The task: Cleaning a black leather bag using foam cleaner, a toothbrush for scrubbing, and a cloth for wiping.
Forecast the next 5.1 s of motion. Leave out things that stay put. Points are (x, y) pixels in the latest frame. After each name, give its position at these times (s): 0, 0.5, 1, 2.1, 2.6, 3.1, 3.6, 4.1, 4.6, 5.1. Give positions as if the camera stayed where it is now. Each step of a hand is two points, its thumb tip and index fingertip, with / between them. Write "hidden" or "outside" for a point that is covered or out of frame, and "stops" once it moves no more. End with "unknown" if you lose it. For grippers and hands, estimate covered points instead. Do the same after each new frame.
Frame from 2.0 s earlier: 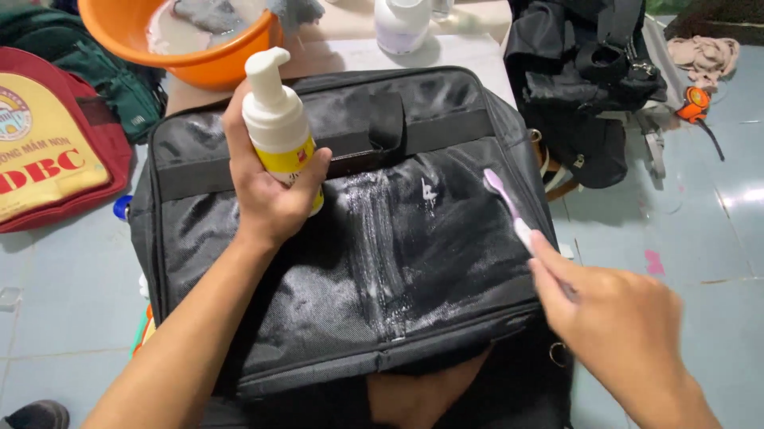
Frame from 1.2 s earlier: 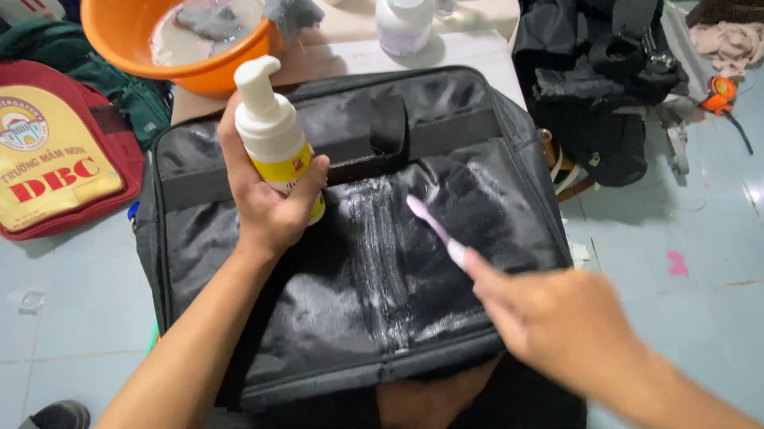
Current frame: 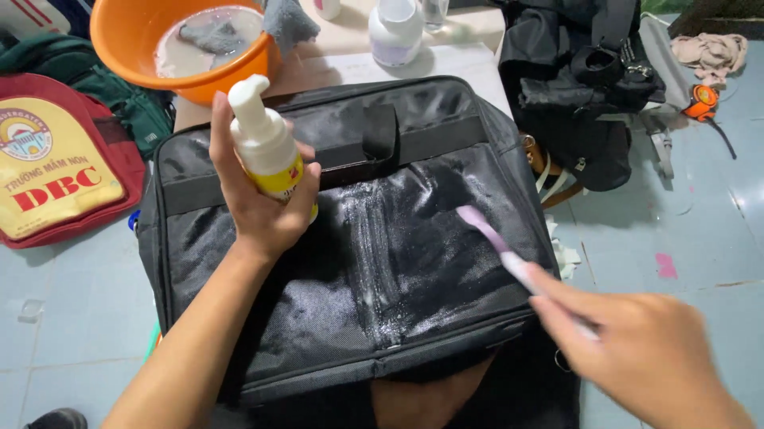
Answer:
white foam pump bottle with yellow label: (272, 161) (400, 202) (434, 222) (251, 177) (247, 170) (252, 169) (251, 165) (234, 161) (233, 154) (241, 160)
purple and white toothbrush: (516, 265) (557, 274) (561, 281) (550, 263) (497, 324) (518, 337) (553, 342) (531, 367) (496, 369) (530, 358)
left hand: (310, 167)/(223, 103) (372, 216)/(454, 162) (403, 237)/(468, 199) (282, 164)/(209, 115) (285, 165)/(214, 122) (287, 168)/(216, 124) (291, 170)/(214, 123) (281, 174)/(194, 123) (281, 164)/(197, 108) (288, 170)/(208, 116)
right hand: (557, 305)/(536, 271) (581, 332)/(577, 290) (589, 338)/(581, 298) (602, 299)/(586, 274) (559, 366)/(522, 330) (586, 383)/(545, 346) (614, 387)/(597, 368) (549, 428)/(547, 382) (510, 425)/(490, 402) (549, 392)/(521, 400)

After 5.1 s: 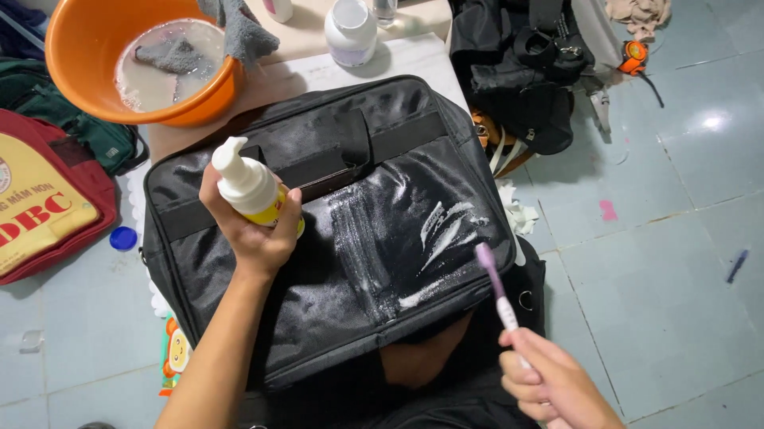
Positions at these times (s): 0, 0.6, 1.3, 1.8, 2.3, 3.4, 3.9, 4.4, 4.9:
purple and white toothbrush: (505, 310) (465, 332) (478, 279) (520, 239) (514, 243) (505, 166) (486, 211) (480, 180) (446, 191)
right hand: (521, 334)/(501, 343) (481, 366)/(473, 373) (492, 315)/(483, 319) (534, 256)/(548, 265) (557, 264)/(518, 237) (552, 172)/(511, 167) (525, 211)/(485, 212) (523, 181)/(478, 180) (498, 200)/(447, 187)

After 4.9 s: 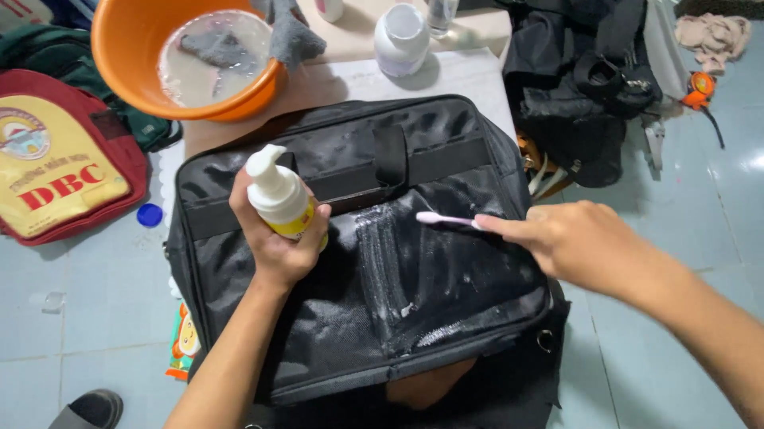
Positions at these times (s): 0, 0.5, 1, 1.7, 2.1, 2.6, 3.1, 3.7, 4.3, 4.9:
purple and white toothbrush: (479, 224) (431, 237) (411, 279) (437, 344) (437, 244) (415, 231) (401, 245) (395, 317) (455, 239) (509, 229)
right hand: (534, 243)/(480, 220) (474, 246)/(430, 239) (482, 276)/(406, 277) (508, 332)/(441, 343) (498, 242)/(437, 234) (475, 239)/(413, 227) (465, 254)/(398, 245) (453, 313)/(393, 296) (470, 268)/(461, 235) (521, 260)/(516, 223)

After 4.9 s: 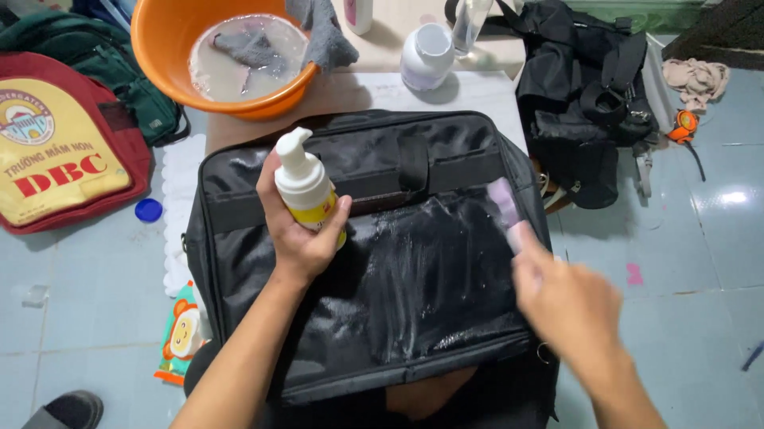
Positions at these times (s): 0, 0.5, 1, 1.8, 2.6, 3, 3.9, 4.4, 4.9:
white foam pump bottle with yellow label: (308, 192) (305, 198) (307, 194) (260, 215) (257, 211) (256, 207) (253, 289) (252, 304) (253, 311)
purple and white toothbrush: (516, 236) (516, 230) (405, 264) (407, 244) (381, 257) (405, 245) (422, 248) stops
left hand: (343, 203)/(281, 157) (350, 202)/(276, 151) (343, 205)/(281, 157) (297, 222)/(230, 179) (295, 216)/(224, 174) (293, 217)/(223, 174) (248, 322)/(271, 243) (239, 337)/(286, 273) (239, 346)/(276, 294)
right hand: (527, 266)/(523, 231) (521, 258)/(514, 227) (418, 299)/(413, 259) (424, 274)/(412, 237) (401, 278)/(385, 251) (459, 241)/(405, 243) (468, 259)/(422, 241) (462, 266)/(418, 245) (461, 266)/(417, 245)

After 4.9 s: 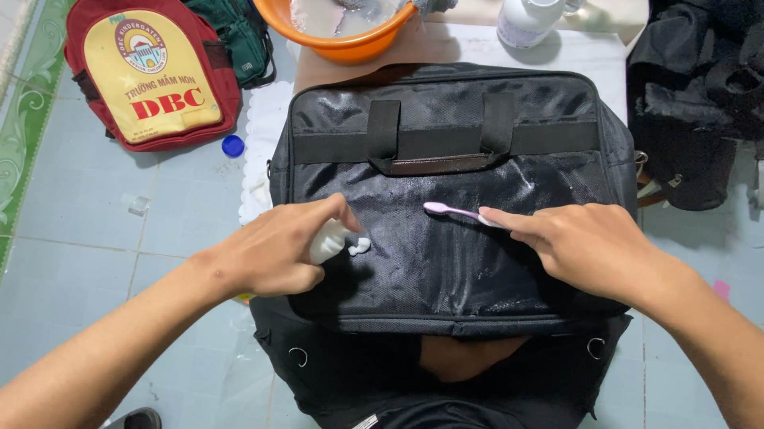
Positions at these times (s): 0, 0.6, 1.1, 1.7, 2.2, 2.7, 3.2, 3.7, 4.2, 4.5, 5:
white foam pump bottle with yellow label: (320, 243) (303, 215) (298, 197) (303, 209) (316, 231) (317, 228) (315, 224) (299, 174) (331, 199) (326, 198) (345, 200)
left hand: (304, 271)/(343, 232) (322, 224)/(314, 153) (330, 211)/(264, 140) (323, 211)/(317, 170) (313, 237)/(346, 210) (309, 230)/(356, 204) (310, 228)/(350, 198) (333, 168)/(284, 129) (356, 202)/(347, 174) (353, 203)/(333, 176) (362, 213)/(373, 178)

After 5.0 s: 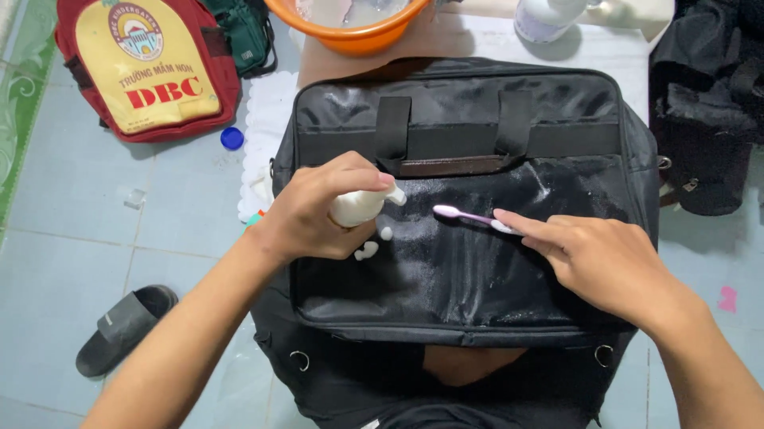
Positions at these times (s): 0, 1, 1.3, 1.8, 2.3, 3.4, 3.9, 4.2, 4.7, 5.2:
white foam pump bottle with yellow label: (355, 205) (343, 194) (343, 195) (339, 196) (345, 193) (323, 84) (331, 76) (334, 75) (336, 70) (332, 67)
purple and white toothbrush: (500, 224) (413, 258) (412, 263) (411, 272) (429, 278) (478, 255) (462, 241) (451, 252) (428, 221) (438, 200)
left hand: (371, 218)/(385, 182) (367, 197)/(358, 159) (366, 198)/(359, 164) (367, 196)/(348, 168) (365, 200)/(357, 166) (366, 88)/(313, 44) (372, 96)/(333, 57) (377, 97)/(335, 57) stops
right hand: (536, 249)/(502, 216) (436, 280)/(392, 272) (437, 285)/(389, 279) (437, 294)/(390, 288) (453, 303)/(413, 297) (519, 284)/(485, 250) (507, 267)/(466, 233) (501, 271)/(452, 245) (472, 239)/(430, 215) (477, 210)/(440, 189)

